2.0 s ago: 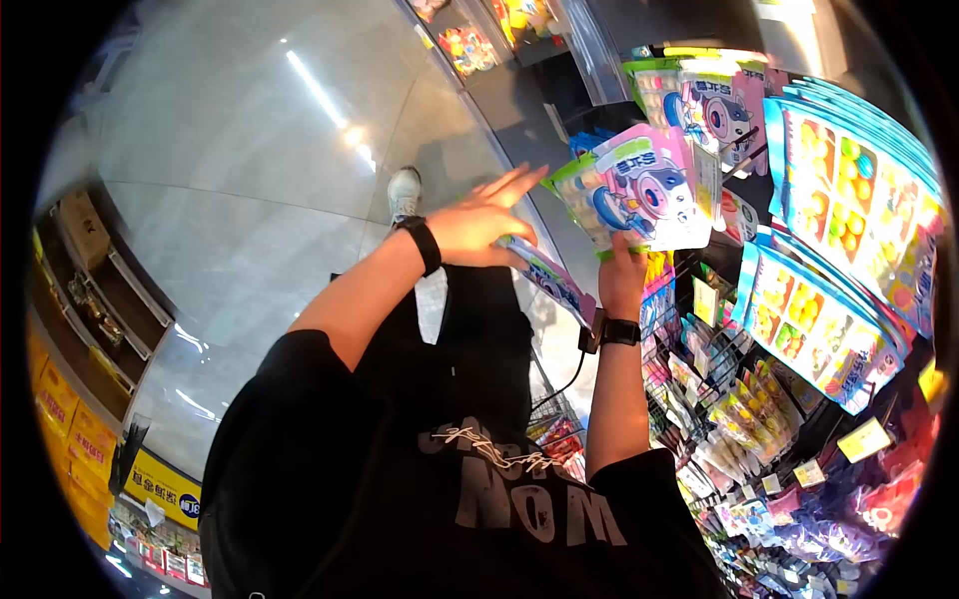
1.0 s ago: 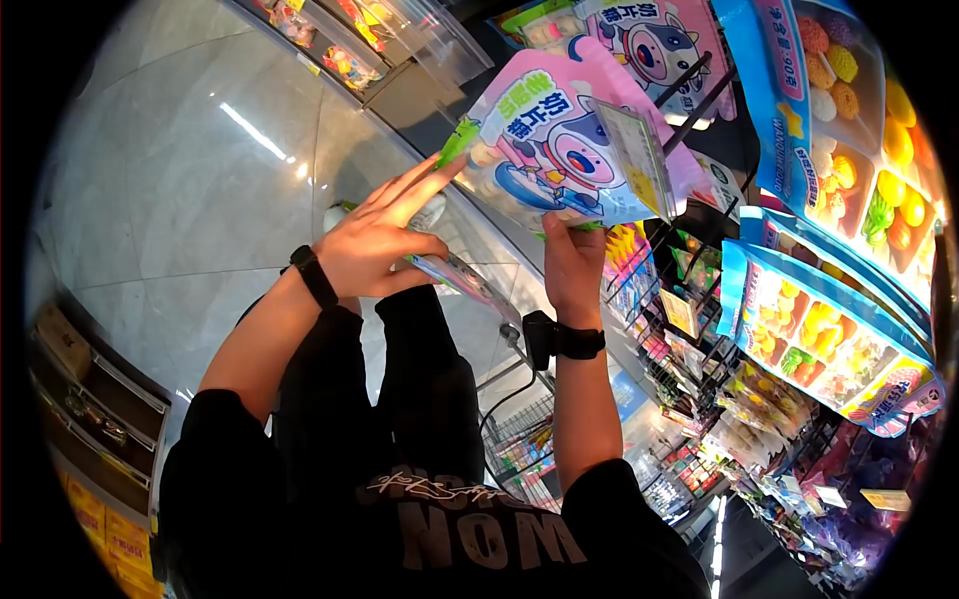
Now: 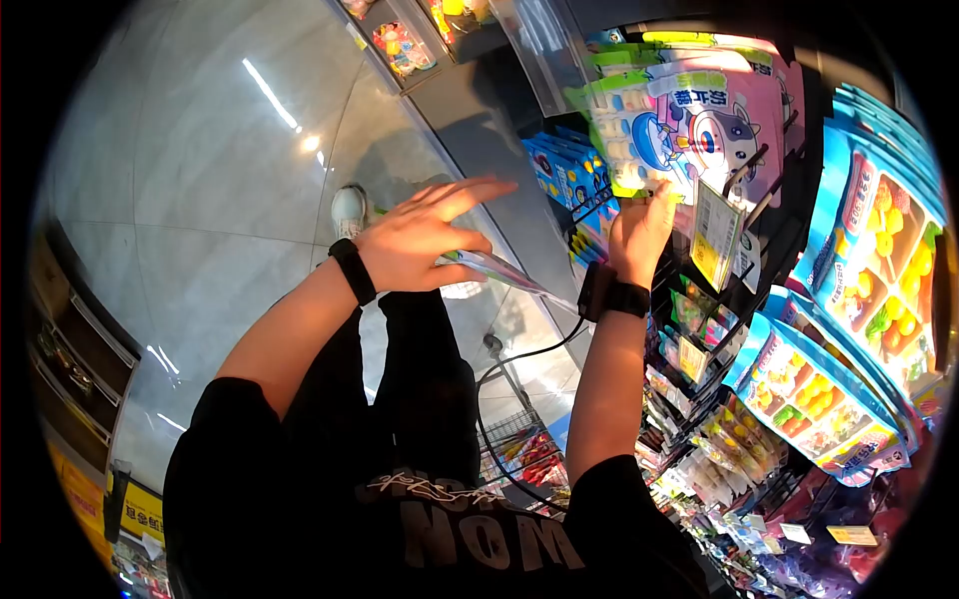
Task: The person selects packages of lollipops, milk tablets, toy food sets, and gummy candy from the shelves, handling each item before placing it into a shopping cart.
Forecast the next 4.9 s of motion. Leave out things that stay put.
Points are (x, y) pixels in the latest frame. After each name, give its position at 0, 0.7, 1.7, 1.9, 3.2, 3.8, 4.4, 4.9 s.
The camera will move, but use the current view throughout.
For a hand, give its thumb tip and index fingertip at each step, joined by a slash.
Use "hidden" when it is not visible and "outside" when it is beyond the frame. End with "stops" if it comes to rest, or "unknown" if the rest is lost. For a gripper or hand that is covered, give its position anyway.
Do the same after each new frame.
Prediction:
pink cow milk tablet bag: (682, 132) (721, 114) (721, 114) (721, 114) (721, 114) hidden hidden hidden
pink cow milk tablet bag: (494, 271) (603, 214) (622, 193) (628, 184) (641, 172) (679, 139) (682, 124) (682, 124)
left hand: (468, 273)/(480, 254) (553, 224)/(551, 193) (576, 193)/(570, 151) (578, 186)/(574, 145) (603, 178)/(587, 119) (599, 162)/(587, 94) (439, 228)/(436, 177) (396, 233)/(392, 189)
right hand: (640, 190)/(643, 180) (589, 259)/(608, 235) (616, 247)/(633, 232) (625, 244)/(641, 230) (639, 233)/(652, 223) (665, 195)/(663, 196) (661, 205)/(665, 193) (662, 189)/(681, 180)

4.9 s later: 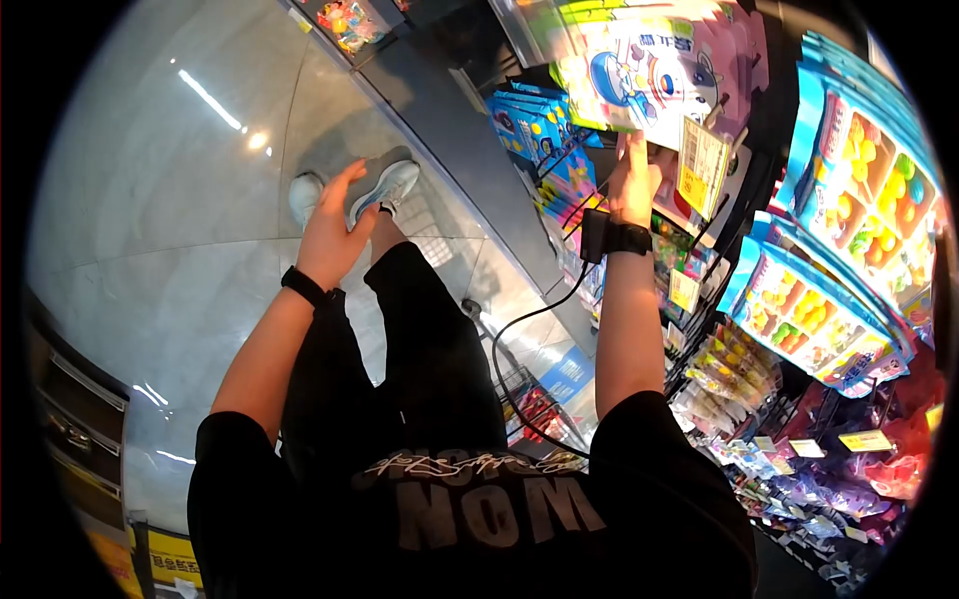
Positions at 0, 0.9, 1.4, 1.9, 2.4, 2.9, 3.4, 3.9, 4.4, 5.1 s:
left hand: (372, 206)/(363, 161) (515, 443)/(519, 433) (546, 495)/(551, 490) (562, 501)/(565, 492) (550, 472)/(554, 461) (525, 425)/(531, 411) (515, 441)/(520, 426) (530, 460)/(531, 449) (516, 479)/(517, 467) (514, 475)/(514, 464)
right hand: (634, 131)/(650, 122) (537, 425)/(532, 410) (501, 478)/(500, 472) (444, 492)/(439, 486) (458, 491)/(453, 484) (458, 480)/(454, 474) (493, 487)/(492, 480) (525, 459)/(517, 452) (511, 425)/(487, 417) (516, 440)/(503, 434)

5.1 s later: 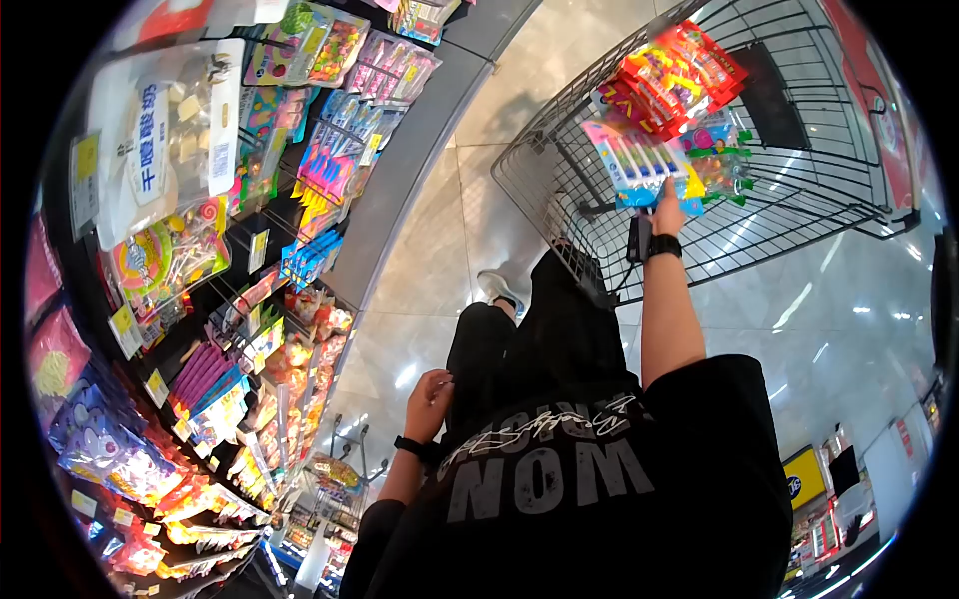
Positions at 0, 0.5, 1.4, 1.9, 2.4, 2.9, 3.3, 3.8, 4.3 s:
pink and yellow finger lollipop pack: (637, 159) (615, 229) (305, 448) (305, 472) (317, 488) (274, 450) (293, 482) (306, 482) (323, 468)
blue fast-food candy packet: hidden hidden (301, 443) (308, 464) (313, 482) (325, 503) (360, 521) (353, 513) (370, 520)
blue fast-food candy packet: hidden hidden (261, 421) (264, 446) (276, 469) (292, 488) (345, 517) (340, 510) (358, 517)
left hand: (450, 387)/(445, 375) (444, 360)/(442, 342) (321, 460)/(318, 438) (323, 479)/(312, 462) (331, 498)/(313, 482) (339, 510)/(312, 493) (370, 519)/(342, 508) (370, 512)/(344, 501) (388, 517)/(361, 510)
right hand: (669, 175)/(662, 185) (670, 272)/(660, 255) (358, 490)/(336, 460) (346, 500)/(330, 480) (354, 499)/(339, 485) (342, 480)/(335, 467) (335, 478)/(325, 467) (355, 475)/(334, 454) (378, 433)/(358, 414)

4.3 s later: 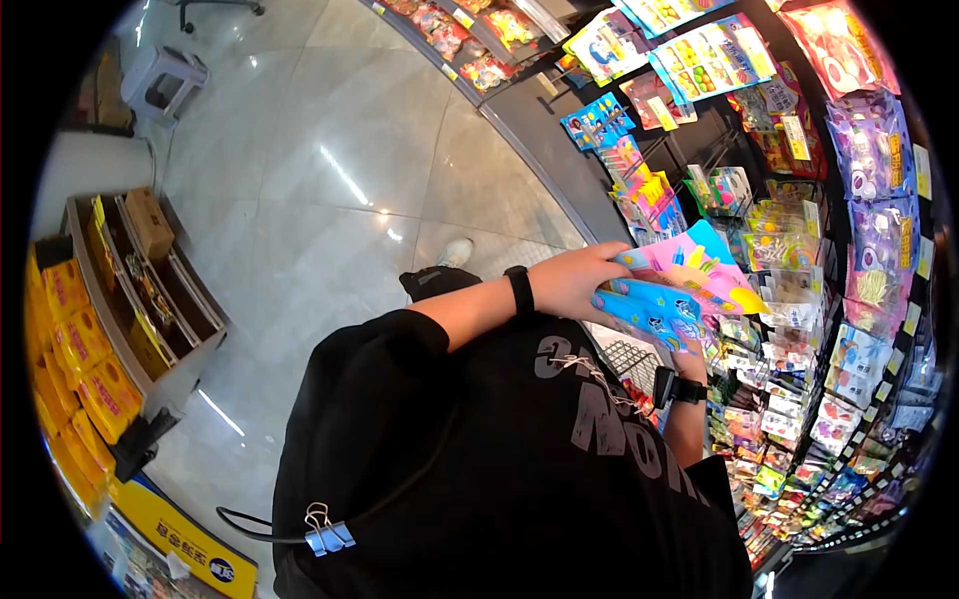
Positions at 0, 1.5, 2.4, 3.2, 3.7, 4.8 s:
pink and yellow finger lollipop pack: (689, 270) (662, 421) (650, 253) (608, 188) (610, 184) (616, 173)
blue fast-food candy packet: (644, 314) (607, 433) (614, 285) (582, 207) (582, 207) (588, 202)
blue fast-food candy packet: (656, 298) (623, 423) (626, 275) (588, 204) (588, 205) (594, 198)
left hand: (610, 322)/(636, 282) (579, 433)/(614, 402) (598, 289)/(615, 265) (571, 204)/(582, 194) (571, 198)/(584, 191) (577, 198)/(585, 190)
right hand: (660, 328)/(668, 307) (609, 432)/(625, 416) (615, 287)/(617, 278) (601, 201)/(602, 199) (606, 199)/(608, 196) (614, 188)/(618, 186)

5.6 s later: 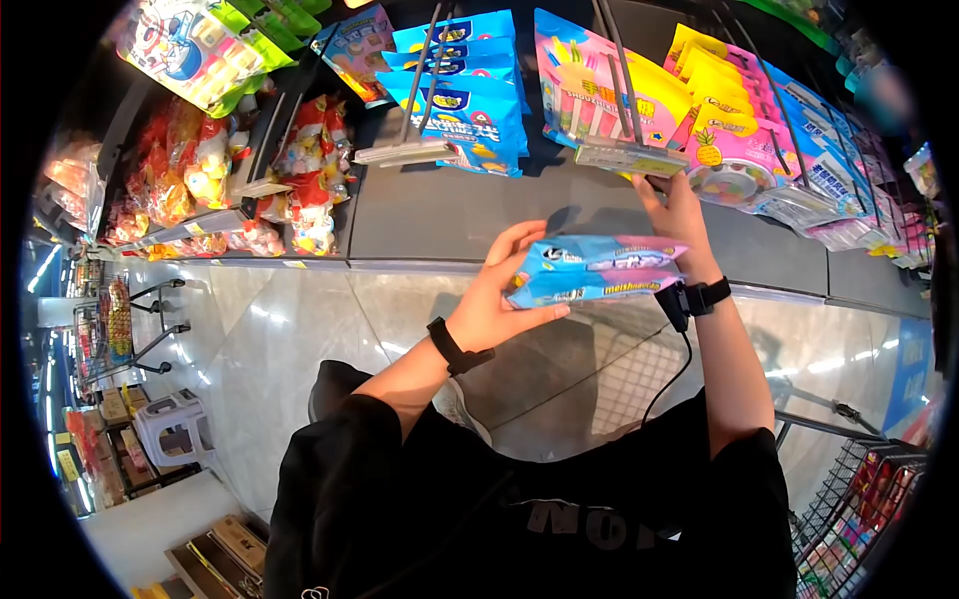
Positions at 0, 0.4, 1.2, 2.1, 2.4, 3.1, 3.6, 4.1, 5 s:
blue fast-food candy packet: (593, 282) (581, 277) (565, 266) (534, 257) (533, 250) (515, 247) stops
blue fast-food candy packet: (602, 250) (597, 206) (643, 245) (659, 267) (652, 265) (576, 280) (399, 235) (331, 215) (323, 228)
left hand: (562, 313)/(560, 261) (566, 295)/(567, 248) (559, 262)/(564, 244) (530, 251)/(517, 241) (514, 250)/(493, 234) (543, 262)/(542, 252) (358, 227)/(363, 209) (285, 222)/(288, 201) (278, 221)/(283, 202)
right hand: (642, 180)/(654, 162) (640, 281)/(620, 236) (664, 254)/(648, 244) (683, 267)/(683, 264) (679, 266)/(678, 263) (621, 284)/(606, 265) (522, 310)/(507, 281) (484, 307)/(477, 284) (496, 301)/(486, 283)

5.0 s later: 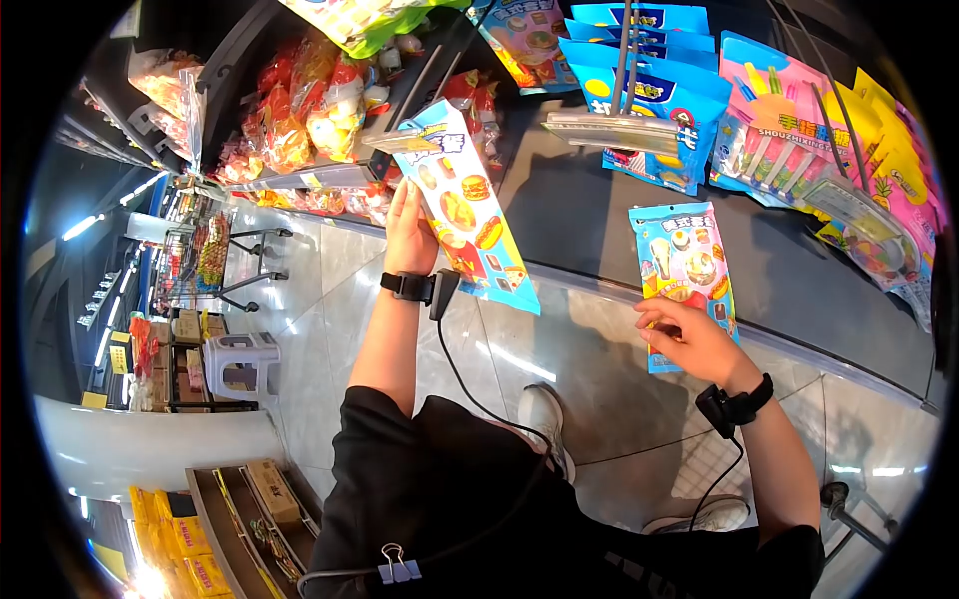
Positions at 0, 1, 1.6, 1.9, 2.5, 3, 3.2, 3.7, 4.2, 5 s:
blue fast-food candy packet: (683, 280) (683, 280) (683, 280) (683, 280) (683, 280) (683, 280) (683, 280) (683, 280) (670, 284) (603, 264)
blue fast-food candy packet: (465, 207) (504, 127) (517, 53) (535, 46) (535, 63) (503, 122) (503, 130) (501, 109) (500, 117) (500, 117)
blue fast-food candy packet: (524, 42) (524, 42) (546, 51) (555, 56) (576, 66) (501, 42) (506, 47) (542, 94) hidden hidden
left hand: (411, 186)/(421, 168) (454, 119)/(454, 112) (471, 36)/(474, 38) (497, 24)/(485, 15) (514, 47)/(510, 36) (478, 108)/(481, 92) (469, 116)/(468, 99) (470, 110)/(467, 96) (473, 188)/(481, 183) (556, 244)/(574, 227)
right hand: (649, 337)/(641, 313) (646, 344)/(638, 323) (667, 442)/(666, 409) (687, 460)/(692, 429) (694, 458)/(699, 425) (707, 457)/(710, 428) (707, 455)/(710, 427) (717, 402)/(720, 374) (709, 342)/(728, 324) (652, 402)/(668, 351)

